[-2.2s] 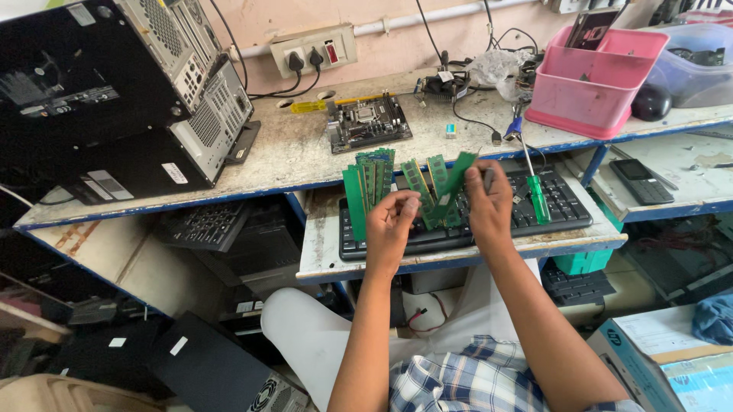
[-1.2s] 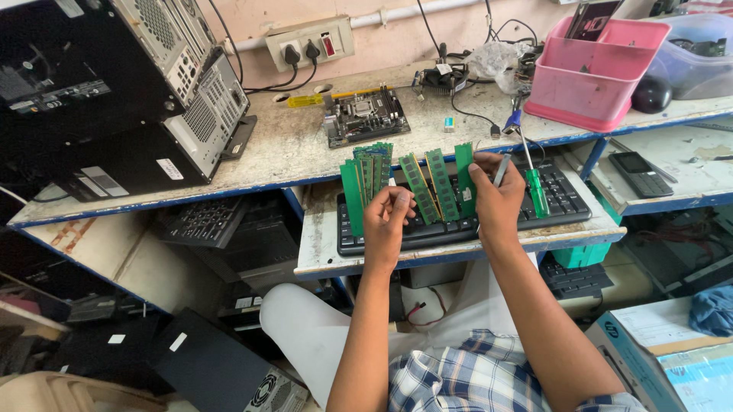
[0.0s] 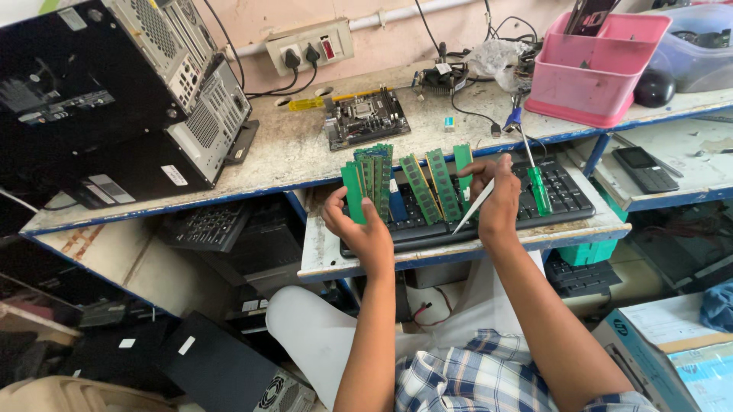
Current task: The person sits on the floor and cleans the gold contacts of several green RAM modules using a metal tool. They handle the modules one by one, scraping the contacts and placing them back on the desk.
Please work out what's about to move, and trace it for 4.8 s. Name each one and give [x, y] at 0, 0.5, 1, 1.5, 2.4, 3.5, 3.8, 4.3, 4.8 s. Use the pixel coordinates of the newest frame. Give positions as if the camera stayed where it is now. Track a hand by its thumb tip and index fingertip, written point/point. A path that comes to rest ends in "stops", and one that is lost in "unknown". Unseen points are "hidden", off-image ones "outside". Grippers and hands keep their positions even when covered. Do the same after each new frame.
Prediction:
green RAM module with white label: [355, 197] [363, 193] [421, 200] [415, 205] [400, 204] stops
metal tweezers: [474, 206] [467, 191] [458, 183] [435, 194] [437, 192] [428, 197] stops
left hand: [367, 202]/[347, 192] [368, 203]/[355, 193] [420, 200]/[415, 184] [408, 199]/[403, 194] [391, 195]/[391, 193] [386, 194]/[385, 191] [388, 197]/[386, 194] stops
right hand: [508, 157]/[463, 175] [496, 159]/[459, 164] [484, 165]/[460, 163] [434, 193]/[431, 186] [433, 198]/[435, 185] [420, 205]/[418, 188] [420, 206]/[419, 191] [422, 209]/[418, 190] [424, 209]/[425, 194]

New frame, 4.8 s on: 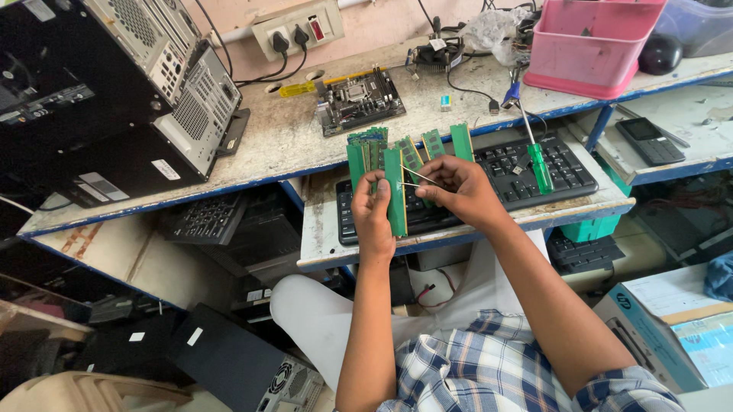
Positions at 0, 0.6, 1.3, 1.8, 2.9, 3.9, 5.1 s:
right hand: [421, 192]/[422, 177] [422, 192]/[424, 177] [420, 190]/[422, 181] [421, 185]/[425, 175] [420, 188]/[436, 181] [420, 187]/[431, 181] [423, 185]/[426, 177]

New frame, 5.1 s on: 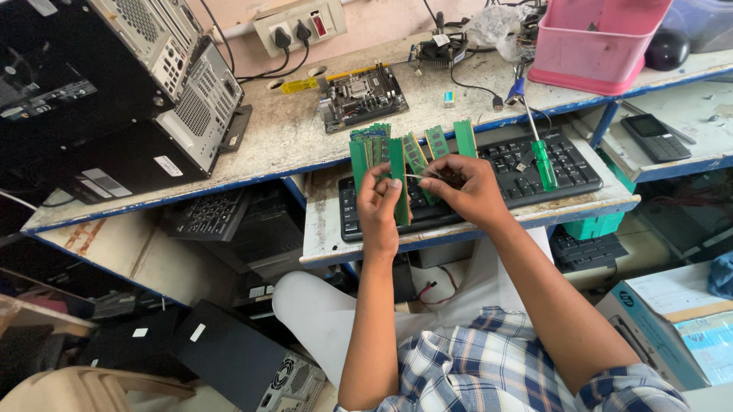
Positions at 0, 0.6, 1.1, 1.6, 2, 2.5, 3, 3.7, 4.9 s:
metal tweezers: [425, 177] [431, 171] [433, 170] [436, 167] [438, 167] [437, 169] [427, 174] [427, 182] [428, 182]
left hand: [398, 182]/[394, 168] [399, 180]/[403, 161] [401, 182]/[405, 162] [408, 182]/[404, 162] [408, 183]/[403, 168] [412, 185]/[406, 176] [407, 184]/[403, 186] [398, 182]/[396, 189] [391, 179]/[396, 189]

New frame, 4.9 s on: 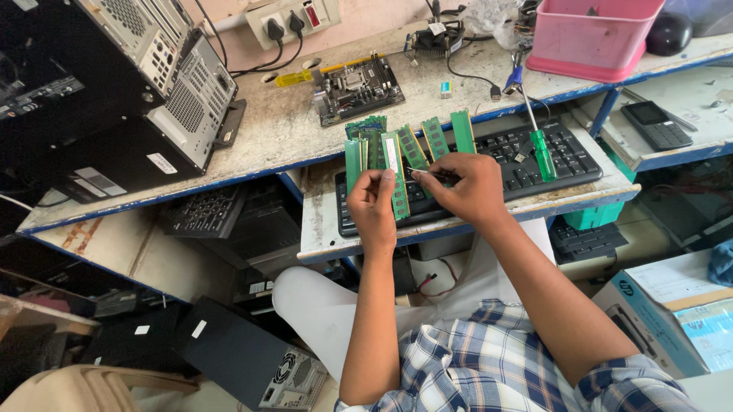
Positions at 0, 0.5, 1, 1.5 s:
metal tweezers: [426, 174] [429, 169] [420, 176] [412, 182]
right hand: [417, 176]/[432, 174] [420, 171]/[435, 171] [413, 186]/[421, 171] [408, 198]/[418, 180]

